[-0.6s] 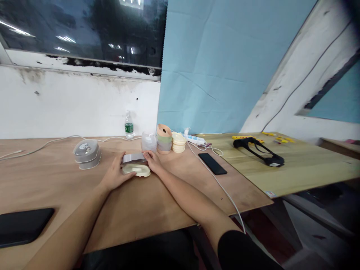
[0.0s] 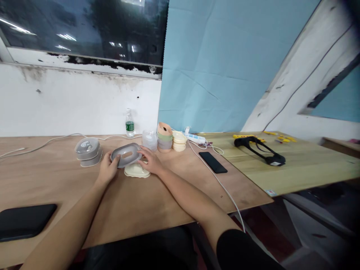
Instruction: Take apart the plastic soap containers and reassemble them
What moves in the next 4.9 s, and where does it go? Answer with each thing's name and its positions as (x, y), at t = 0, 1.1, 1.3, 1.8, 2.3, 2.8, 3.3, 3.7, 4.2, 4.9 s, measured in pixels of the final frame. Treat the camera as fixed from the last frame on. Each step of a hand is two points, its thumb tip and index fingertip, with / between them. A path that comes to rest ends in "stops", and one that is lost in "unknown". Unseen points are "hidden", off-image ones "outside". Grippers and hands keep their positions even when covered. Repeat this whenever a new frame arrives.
grey slotted soap box body: (126, 155) (164, 124) stops
cream soap box tray: (137, 171) (137, 171) (137, 171) (139, 169) (144, 151) (187, 133) (183, 131) (179, 133) stops
left hand: (120, 155)/(118, 153) (135, 173)/(134, 162) (135, 174)/(134, 162) (136, 175)/(133, 161) (126, 162)/(127, 155) (130, 164)/(128, 158) stops
right hand: (139, 161)/(137, 152) (166, 128)/(163, 127) (165, 128)/(162, 126) (158, 146)/(156, 142) (156, 157)/(154, 153) (192, 142)/(191, 138) (190, 133)/(192, 132) (185, 134)/(187, 137) (176, 139)/(179, 134) (179, 143)/(183, 138)

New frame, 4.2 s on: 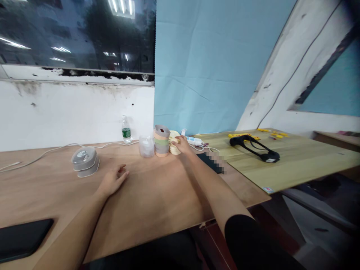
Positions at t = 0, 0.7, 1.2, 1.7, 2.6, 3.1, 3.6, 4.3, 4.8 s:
clear plastic soap box lid: (84, 156) (84, 156) (84, 156) (84, 156) (84, 156) (84, 156) (106, 162) (139, 170) (147, 152)
grey slotted soap box body: (85, 162) (85, 162) (85, 162) (85, 162) (85, 162) (85, 162) (108, 168) (139, 176) (136, 174)
left hand: (128, 172)/(126, 166) (129, 173)/(126, 166) (128, 173)/(126, 167) (128, 173)/(126, 167) (129, 174)/(127, 167) (107, 162)/(101, 157) unknown
right hand: (173, 142)/(175, 138) (175, 146)/(180, 141) (173, 147)/(180, 141) (172, 146)/(180, 141) (175, 150)/(181, 141) (157, 171)/(156, 163) (148, 178)/(145, 173) (150, 179)/(147, 163) (157, 160)/(155, 162)

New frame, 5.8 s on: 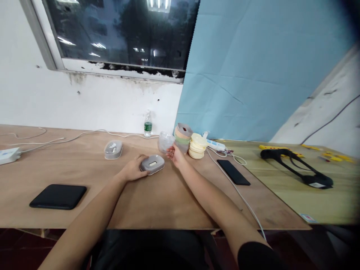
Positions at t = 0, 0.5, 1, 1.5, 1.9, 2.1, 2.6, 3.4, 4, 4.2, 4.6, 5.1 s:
grey slotted soap box body: (152, 164) (152, 162) (152, 161) (153, 161) (153, 160) (153, 160) (152, 159) (172, 129) (183, 125) stops
left hand: (149, 173)/(149, 157) (150, 169)/(143, 150) (151, 169)/(144, 149) (150, 171)/(143, 147) (150, 169)/(143, 148) (145, 165)/(147, 157) (148, 161)/(147, 165) (140, 154)/(142, 152) (149, 165)/(148, 161) (149, 165)/(148, 161) (152, 174)/(150, 160) (149, 164)/(146, 157)
right hand: (173, 145)/(169, 149) (160, 170)/(159, 159) (160, 165)/(161, 158) (160, 167)/(162, 156) (161, 166)/(162, 155) (164, 162)/(163, 154) (168, 158)/(166, 152) (178, 144)/(175, 144) (190, 129)/(189, 128) (189, 129)/(188, 127) (190, 130)/(189, 128) (171, 166)/(165, 159)

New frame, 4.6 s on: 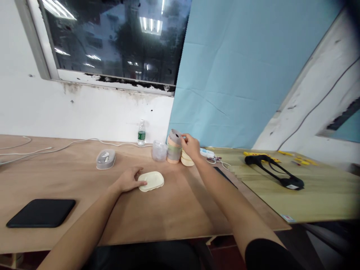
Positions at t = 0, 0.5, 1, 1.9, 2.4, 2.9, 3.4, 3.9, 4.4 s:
cream soap box tray: (151, 181) (152, 174) (200, 142) (192, 148) (192, 149) (192, 148) stops
clear plastic soap box lid: (106, 157) (106, 157) (106, 157) (107, 156) (107, 156) (107, 156) (108, 156) (108, 156) (114, 159)
grey slotted soap box body: (106, 162) (106, 162) (106, 162) (108, 160) (108, 160) (108, 160) (109, 160) (109, 160) (115, 163)
left hand: (146, 183)/(144, 169) (143, 173)/(140, 166) (134, 165)/(131, 161) (117, 161)/(106, 155) (117, 161)/(106, 156) (117, 161)/(106, 156) (118, 161)/(107, 156) (117, 161)/(108, 157) (120, 162)/(114, 158)
right hand: (181, 139)/(180, 137) (164, 173)/(159, 167) (196, 154)/(195, 153) (199, 153)/(198, 157) (201, 153)/(203, 159) unknown

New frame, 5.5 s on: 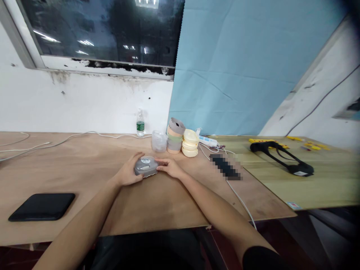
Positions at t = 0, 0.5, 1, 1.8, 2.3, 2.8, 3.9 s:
clear plastic soap box lid: (146, 163) (151, 158) (153, 156) (158, 135) stops
grey slotted soap box body: (146, 169) (148, 168) (146, 167) (146, 166) (146, 166) (144, 164) (155, 155)
left hand: (142, 174)/(144, 154) (143, 174)/(141, 150) (143, 175)/(141, 150) (143, 175)/(146, 161) (143, 175)/(147, 163) (144, 176)/(138, 152) (146, 172)/(138, 150)
right hand: (156, 169)/(154, 159) (162, 158)/(159, 152) (163, 156)/(162, 155) (165, 135)/(164, 141) (172, 130)/(166, 138) (161, 158)/(161, 155) (165, 150)/(164, 157)

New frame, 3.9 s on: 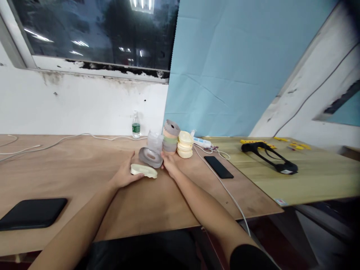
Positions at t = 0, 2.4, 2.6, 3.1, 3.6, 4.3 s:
grey slotted soap box body: (151, 157) (165, 161) stops
cream soap box tray: (144, 171) (188, 167) stops
left hand: (142, 174)/(134, 152) (141, 172)/(140, 166) stops
right hand: (161, 152)/(160, 159) (212, 154)/(220, 151) (211, 162)/(221, 159) (207, 162)/(219, 158) (197, 154)/(207, 149) (194, 152)/(198, 147)

